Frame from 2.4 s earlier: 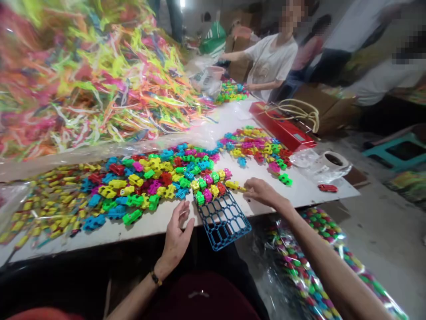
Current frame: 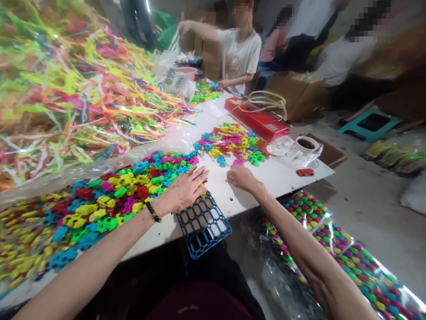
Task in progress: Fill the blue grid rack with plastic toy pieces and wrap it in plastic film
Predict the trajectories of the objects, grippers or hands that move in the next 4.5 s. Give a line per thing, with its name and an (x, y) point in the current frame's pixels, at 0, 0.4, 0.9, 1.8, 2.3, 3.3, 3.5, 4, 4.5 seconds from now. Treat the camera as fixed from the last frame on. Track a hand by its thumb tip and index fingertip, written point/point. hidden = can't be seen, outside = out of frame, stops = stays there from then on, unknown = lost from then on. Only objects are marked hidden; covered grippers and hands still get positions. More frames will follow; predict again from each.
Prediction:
blue grid rack: (202, 220) (202, 220) (202, 220) (202, 220) (202, 220) (202, 220) (203, 220) (205, 221) (216, 212)
green toy car on a stick: (255, 159) (225, 182) (223, 181) hidden hidden (207, 185) stops
blue toy car on a stick: hidden hidden hidden (193, 145) (203, 153) (216, 179) (218, 181) (197, 222) (186, 216)
left hand: (208, 188)/(209, 174) (208, 186)/(212, 172) (210, 188)/(215, 175) (207, 195)/(219, 183) (210, 194)/(219, 183) (177, 223)/(170, 207) (183, 214)/(175, 198) (193, 209)/(187, 194) (189, 208)/(187, 194)
right hand: (229, 178)/(230, 179) (235, 185)/(237, 186) (215, 192)/(218, 191) unknown

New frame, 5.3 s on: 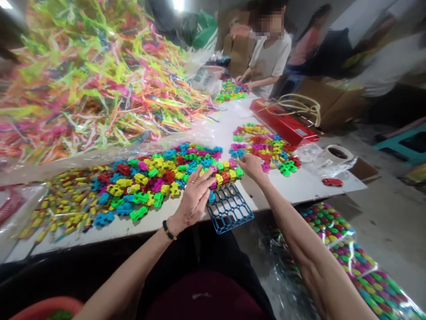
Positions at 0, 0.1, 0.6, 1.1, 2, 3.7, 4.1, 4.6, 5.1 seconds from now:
blue toy car on a stick: (241, 157) (241, 157) (253, 181) (225, 191) hidden hidden hidden hidden hidden
green toy car on a stick: (286, 169) (286, 169) (286, 169) (286, 169) (286, 169) hidden (260, 179) (261, 185) (236, 184)
left hand: (208, 189)/(218, 179) (216, 192)/(224, 180) (219, 194)/(228, 181) (218, 193)/(228, 181) (223, 191)/(229, 182) (229, 189)/(235, 177) (228, 188)/(233, 174) (227, 185)/(234, 175) (229, 188)/(238, 175)

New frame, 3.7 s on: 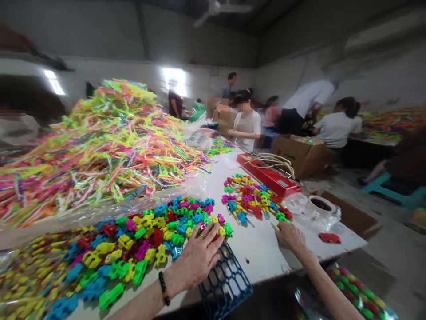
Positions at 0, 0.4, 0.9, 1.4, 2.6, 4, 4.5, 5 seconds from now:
green toy car on a stick: hidden (250, 241) (247, 250) (225, 249) hidden hidden hidden hidden
red toy car on a stick: hidden hidden hidden hidden (247, 242) (238, 236) (239, 242) (232, 242)
left hand: (220, 254)/(225, 238) (218, 253)/(223, 234) (218, 249)/(224, 234) (220, 253)/(228, 235) (226, 239)/(229, 223) (244, 239)/(244, 227) (245, 246)/(243, 224) (240, 249)/(241, 226)

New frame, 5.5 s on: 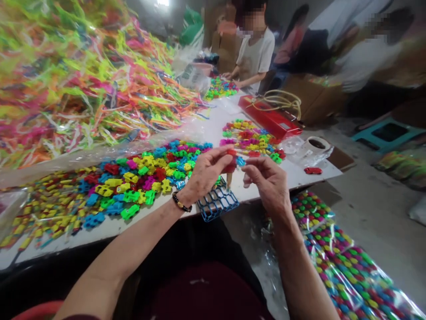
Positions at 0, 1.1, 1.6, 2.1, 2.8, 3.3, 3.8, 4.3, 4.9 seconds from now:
red toy car on a stick: (230, 163) (222, 180) (223, 174) stops
yellow toy car on a stick: hidden (242, 157) (242, 157) (242, 157) (242, 157) (242, 157) (241, 165) (216, 196) (196, 198)
blue toy car on a stick: (240, 162) (240, 162) (243, 167) (245, 171) (237, 170) (227, 177) hidden hidden hidden
left hand: (239, 156)/(238, 149) (218, 182)/(226, 171) (216, 167)/(225, 158) (223, 179)/(232, 169) (221, 180)/(229, 167) (220, 180)/(231, 170) (221, 177)/(232, 167) (198, 191)/(211, 177) (196, 191)/(209, 178)
right hand: (238, 169)/(242, 165) (224, 183)/(222, 182) unknown

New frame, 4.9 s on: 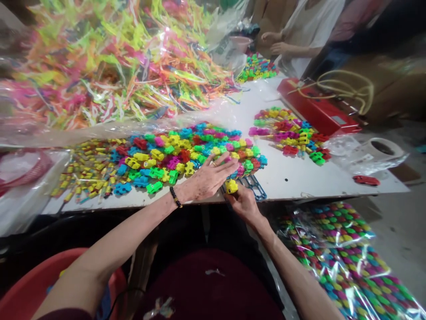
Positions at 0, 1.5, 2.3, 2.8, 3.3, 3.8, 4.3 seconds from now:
blue grid rack: (245, 180) (253, 181) (253, 179) (247, 189) stops
blue toy car on a stick: hidden (275, 149) (239, 185) hidden hidden hidden hidden
pink toy car on a stick: hidden (269, 143) (269, 143) (270, 141) (276, 178) (248, 180) (249, 183)
left hand: (225, 178)/(241, 166) (232, 183)/(248, 166) (234, 186)/(251, 172) (242, 187)/(248, 178) (244, 184)/(256, 171) (243, 184)/(259, 169) (248, 185)/(263, 173)
right hand: (227, 193)/(230, 194) (271, 159)/(275, 161) (234, 190)/(236, 190) (276, 152)/(279, 153) (257, 186)/(256, 184) (241, 186)/(242, 187) (239, 187)/(241, 188)

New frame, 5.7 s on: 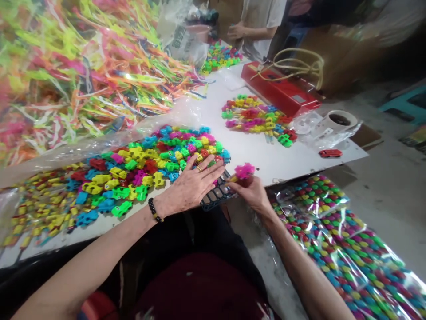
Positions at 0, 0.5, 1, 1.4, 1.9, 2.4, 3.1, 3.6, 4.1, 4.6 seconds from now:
green toy car on a stick: hidden hidden hidden (239, 96) (239, 96) (233, 111) (236, 101) (245, 126) (254, 152) (237, 172)
right hand: (229, 182)/(230, 180) (220, 187)/(218, 187) (225, 116)/(226, 107) (221, 122)/(224, 114) unknown

